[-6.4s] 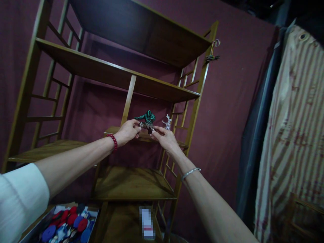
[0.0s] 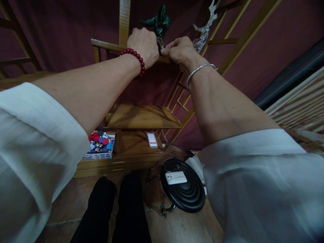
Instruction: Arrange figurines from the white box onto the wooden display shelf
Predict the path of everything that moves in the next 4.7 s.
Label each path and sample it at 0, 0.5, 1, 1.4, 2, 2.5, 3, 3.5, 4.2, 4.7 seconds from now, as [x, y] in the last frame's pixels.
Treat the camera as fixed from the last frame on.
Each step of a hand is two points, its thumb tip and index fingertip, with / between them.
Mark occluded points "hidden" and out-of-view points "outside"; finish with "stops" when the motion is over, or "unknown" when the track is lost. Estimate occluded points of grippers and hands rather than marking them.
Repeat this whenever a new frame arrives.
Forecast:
left hand: [157, 45]/[149, 48] [154, 62]/[159, 55] [141, 89]/[151, 76] [118, 123]/[124, 119] [100, 156]/[105, 151] [97, 159]/[102, 152] [100, 156]/[104, 154] [100, 148]/[100, 149] [101, 149]/[104, 145] [100, 148]/[104, 144]

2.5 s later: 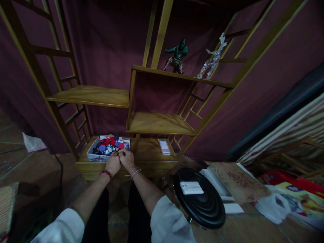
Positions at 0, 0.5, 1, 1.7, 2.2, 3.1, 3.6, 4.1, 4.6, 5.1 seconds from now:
left hand: [118, 161]/[121, 155] [120, 159]/[123, 157] [119, 151]/[119, 153] [119, 152]/[121, 150] [118, 152]/[121, 148] [106, 153]/[108, 153] [108, 151]/[108, 152] [109, 151]/[113, 147] [109, 149]/[112, 150] [113, 147]/[115, 145]
right hand: [121, 153]/[118, 152] [119, 152]/[115, 152] [121, 150]/[118, 152] [122, 154]/[118, 153] [120, 153]/[117, 153] [119, 157]/[118, 160] [117, 157]/[115, 160] [115, 151]/[114, 151] [117, 150]/[114, 151] [118, 149]/[116, 146]

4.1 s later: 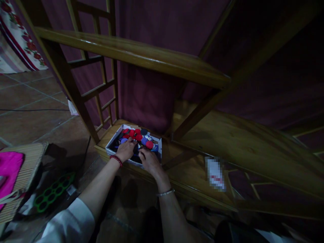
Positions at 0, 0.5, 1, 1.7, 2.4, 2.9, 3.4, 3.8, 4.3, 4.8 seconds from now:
small white figurine with black base: hidden hidden [141, 148] [146, 148] [148, 153] stops
small figurine with round purple base: [124, 141] [124, 141] [124, 141] [124, 141] [127, 143] [131, 141] [136, 139] [148, 142] stops
left hand: [131, 149]/[138, 145] [132, 147]/[135, 148] [137, 146]/[141, 145] [143, 149]/[148, 143] [122, 146]/[123, 144] [129, 146]/[132, 143] [133, 145]/[136, 143] [138, 148]/[143, 143] [140, 148]/[146, 141] [138, 145]/[141, 143]
right hand: [140, 154]/[137, 152] [142, 154]/[139, 152] [143, 153]/[142, 146] [145, 153]/[146, 144] [145, 155]/[145, 149] stops

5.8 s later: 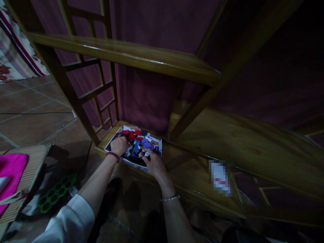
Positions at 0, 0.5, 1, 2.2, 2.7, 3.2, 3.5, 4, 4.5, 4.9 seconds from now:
small white figurine with black base: [147, 155] [146, 154] [147, 153] [149, 146] stops
left hand: [127, 141]/[126, 141] [135, 141]/[137, 140] [140, 148]/[145, 144] [144, 145]/[147, 142] stops

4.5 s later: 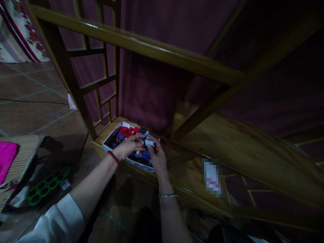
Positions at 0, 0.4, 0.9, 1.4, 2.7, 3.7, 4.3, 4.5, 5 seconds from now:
right hand: [150, 145]/[149, 138] [150, 145]/[149, 138] [150, 144]/[150, 138] [150, 143]/[151, 141] [150, 145]/[149, 138] [149, 145]/[151, 137] [150, 145]/[153, 136] [147, 145]/[152, 136] [143, 148]/[149, 138]

